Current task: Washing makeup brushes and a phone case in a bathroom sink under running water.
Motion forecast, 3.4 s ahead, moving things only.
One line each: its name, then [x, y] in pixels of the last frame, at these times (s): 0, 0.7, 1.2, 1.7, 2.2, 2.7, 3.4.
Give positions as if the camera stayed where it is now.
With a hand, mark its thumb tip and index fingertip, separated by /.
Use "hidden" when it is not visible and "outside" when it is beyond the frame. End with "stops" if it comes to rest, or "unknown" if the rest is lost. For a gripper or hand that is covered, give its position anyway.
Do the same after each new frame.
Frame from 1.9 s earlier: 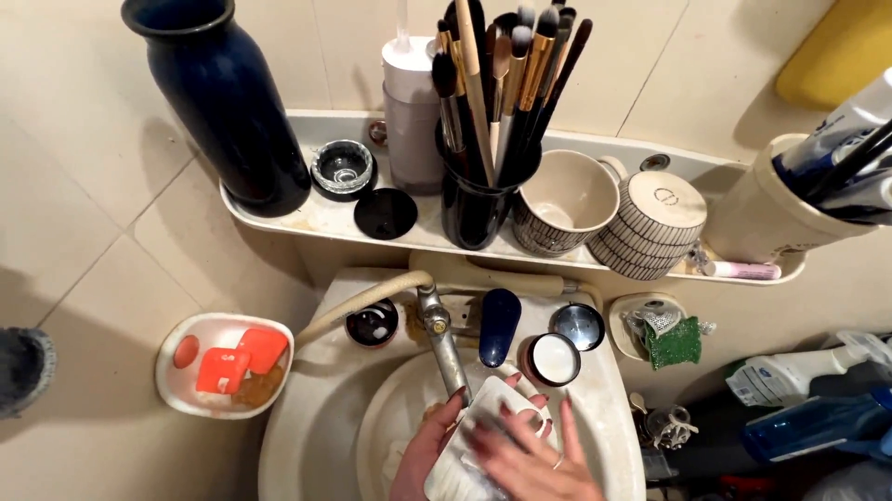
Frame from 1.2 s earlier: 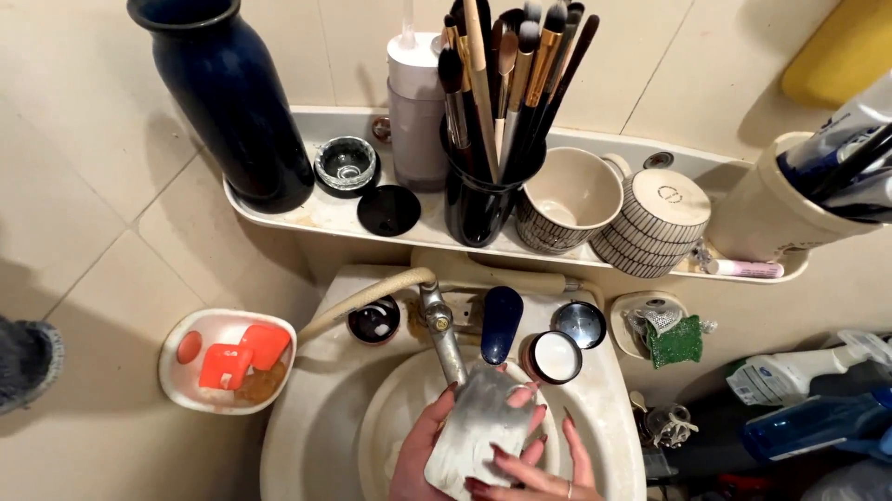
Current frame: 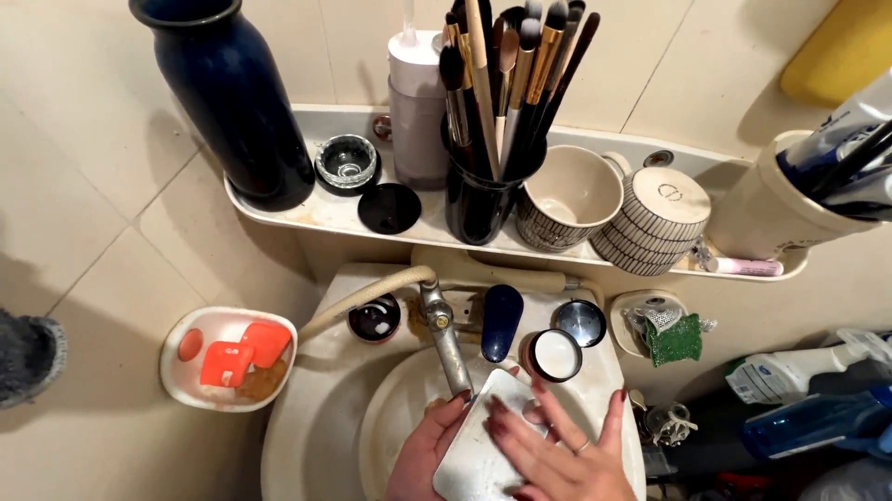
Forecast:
silver rectangular case-like plate with a round hole: [488, 438] [484, 438] [497, 434] [485, 442] [485, 432] [472, 428] [476, 429]
left hand: [461, 399]/[495, 392] [462, 440]/[459, 397] [455, 398]/[481, 393] [472, 410]/[497, 372] [451, 414]/[466, 393] [449, 392]/[494, 385] [451, 394]/[486, 395]
right hand: [502, 488]/[497, 430] [474, 441]/[456, 395] [545, 421]/[466, 418] [504, 446]/[495, 390] [499, 469]/[456, 429] [512, 461]/[482, 421] [501, 488]/[478, 440]

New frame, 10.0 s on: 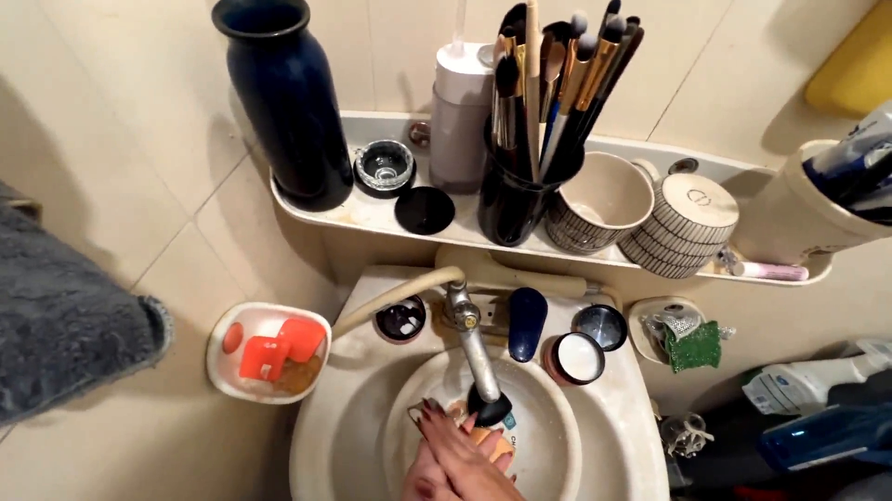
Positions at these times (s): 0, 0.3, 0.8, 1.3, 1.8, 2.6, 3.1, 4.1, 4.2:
silver rectangular case-like plate with a round hole: [435, 438] [468, 451] [472, 454] [478, 448] [480, 449] [468, 462] [458, 432] stops
left hand: [430, 436]/[445, 415] [450, 432]/[456, 452] [447, 410]/[452, 431] [442, 409]/[454, 427] [462, 439]/[470, 446] [466, 459]/[460, 450] [449, 420]/[442, 443] [446, 403]/[439, 434] [442, 406]/[440, 431]
right hand: [453, 476]/[439, 444] [463, 467]/[464, 467] [481, 440]/[488, 456] [480, 451]/[477, 459] [498, 446]/[491, 454] [498, 401]/[503, 395] [512, 375]/[507, 358] [478, 415]/[489, 419] [479, 404]/[489, 414]

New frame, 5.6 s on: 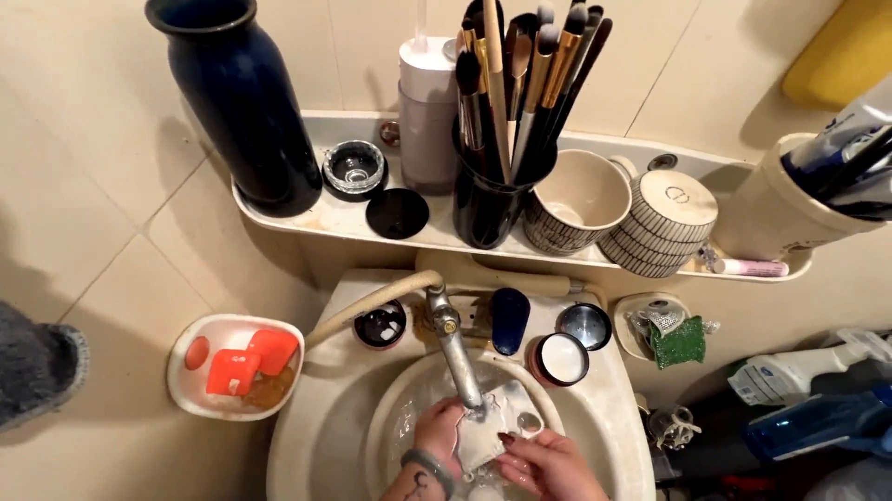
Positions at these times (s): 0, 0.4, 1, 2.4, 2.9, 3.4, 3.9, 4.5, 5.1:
silver rectangular case-like plate with a round hole: [498, 426] [531, 433] [539, 427] [481, 435] [475, 429] [470, 420] [463, 416] [457, 414] [468, 427]
left hand: [464, 412]/[471, 399] [488, 429]/[485, 413] [488, 387]/[497, 385] [462, 413]/[464, 402] [458, 401]/[466, 383] [454, 408]/[454, 389] [440, 409]/[434, 392] [436, 408]/[428, 392] [445, 412]/[440, 397]
right hand: [507, 447]/[501, 438] [543, 464]/[541, 446] [554, 459]/[545, 452] [478, 474]/[465, 435] [496, 425]/[504, 378] [485, 469]/[489, 432] [469, 447]/[464, 449] [472, 442]/[470, 444] [490, 416]/[478, 412]

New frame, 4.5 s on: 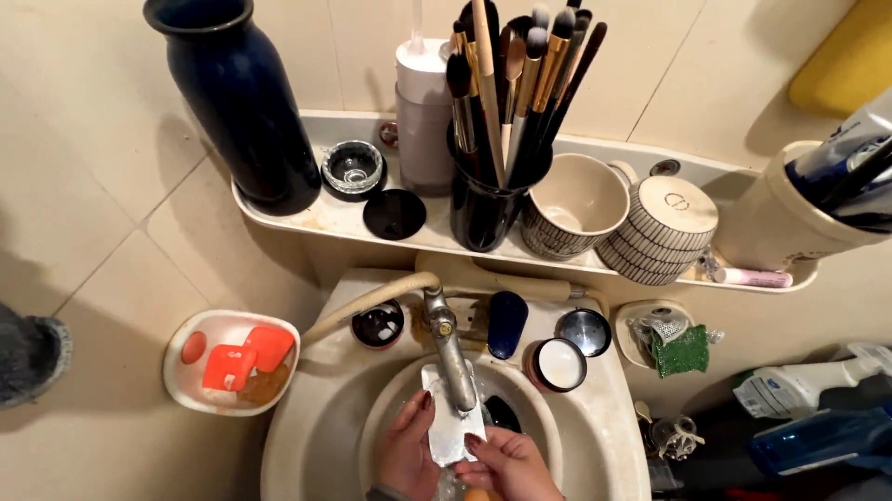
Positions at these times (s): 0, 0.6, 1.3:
silver rectangular case-like plate with a round hole: [453, 413] [463, 427] [472, 432]
left hand: [431, 407]/[425, 391] [440, 412]/[437, 396] [448, 410]/[455, 396]
right hand: [467, 442]/[464, 444] [485, 417]/[474, 412] [502, 427]/[491, 427]

